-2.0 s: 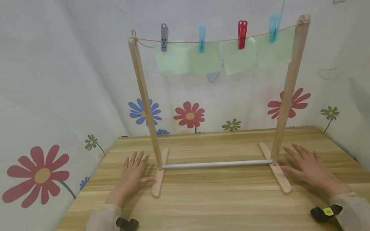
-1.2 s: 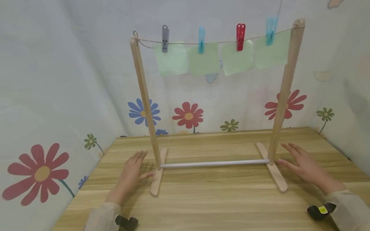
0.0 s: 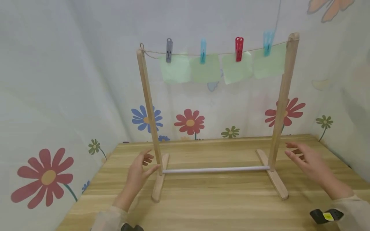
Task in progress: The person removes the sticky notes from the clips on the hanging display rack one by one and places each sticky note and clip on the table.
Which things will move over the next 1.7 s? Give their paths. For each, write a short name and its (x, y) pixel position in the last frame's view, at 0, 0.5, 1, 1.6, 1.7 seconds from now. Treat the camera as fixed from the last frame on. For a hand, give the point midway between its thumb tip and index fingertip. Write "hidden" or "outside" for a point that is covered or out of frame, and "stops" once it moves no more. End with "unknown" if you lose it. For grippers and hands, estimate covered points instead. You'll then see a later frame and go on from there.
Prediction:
left hand: (153, 156) (155, 149) (156, 138) (161, 119) (161, 114)
right hand: (279, 147) (271, 138) (266, 124) (242, 106) (236, 100)

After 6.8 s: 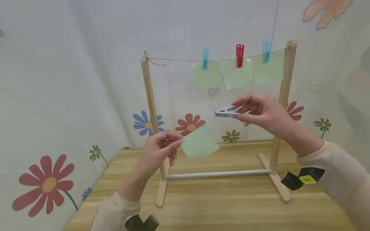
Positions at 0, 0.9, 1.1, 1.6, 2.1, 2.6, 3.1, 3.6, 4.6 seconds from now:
gray clothespin: (227, 112) (236, 162) (237, 169) (241, 179) (244, 185) (245, 189) stops
light green sticky note: (199, 143) (199, 180) (200, 186) (196, 194) (195, 196) (193, 197) stops
left hand: (179, 142) (185, 171) (186, 176) (184, 183) (182, 186) (181, 185) (180, 185) (180, 180) (185, 158)
right hand: (230, 112) (237, 160) (238, 167) (242, 178) (244, 184) (245, 187) (244, 188) (245, 184) (243, 154)

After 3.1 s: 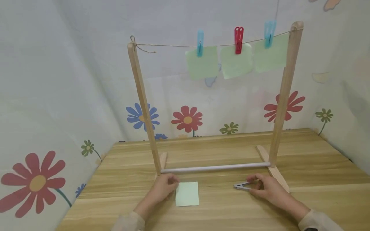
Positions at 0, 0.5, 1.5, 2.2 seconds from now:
left hand: (176, 181) (176, 176) (181, 154) (189, 123)
right hand: (242, 183) (243, 179) (241, 149) (232, 104)

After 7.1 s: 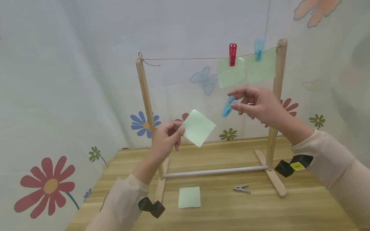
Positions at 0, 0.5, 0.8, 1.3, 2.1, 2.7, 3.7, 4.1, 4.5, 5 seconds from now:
light blue clothespin: (229, 107) (232, 124) (233, 136) (234, 156) (237, 182) (244, 193) (244, 197) stops
light green sticky note: (198, 128) (199, 140) (196, 151) (191, 166) (186, 184) (182, 195) (182, 200) stops
left hand: (182, 128) (183, 138) (180, 146) (177, 159) (174, 176) (170, 187) (170, 191) stops
right hand: (226, 102) (230, 122) (233, 135) (235, 154) (238, 179) (243, 190) (244, 195) stops

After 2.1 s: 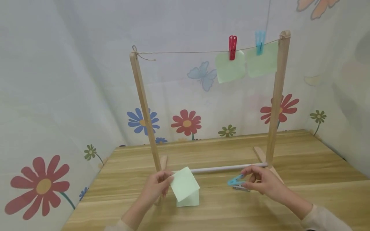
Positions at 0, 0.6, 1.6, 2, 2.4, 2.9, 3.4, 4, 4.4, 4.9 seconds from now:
light blue clothespin: (237, 181) (243, 192) (244, 196) (244, 197) (244, 198) stops
light green sticky note: (184, 184) (180, 194) (180, 199) stops
left hand: (171, 175) (168, 186) (168, 190) (168, 191) (168, 190) (168, 191) (168, 190) (169, 181) (175, 173) (188, 154)
right hand: (237, 177) (243, 188) (243, 193) (243, 195) (244, 196) (244, 196) (244, 193) (249, 173) (248, 161) (245, 139)

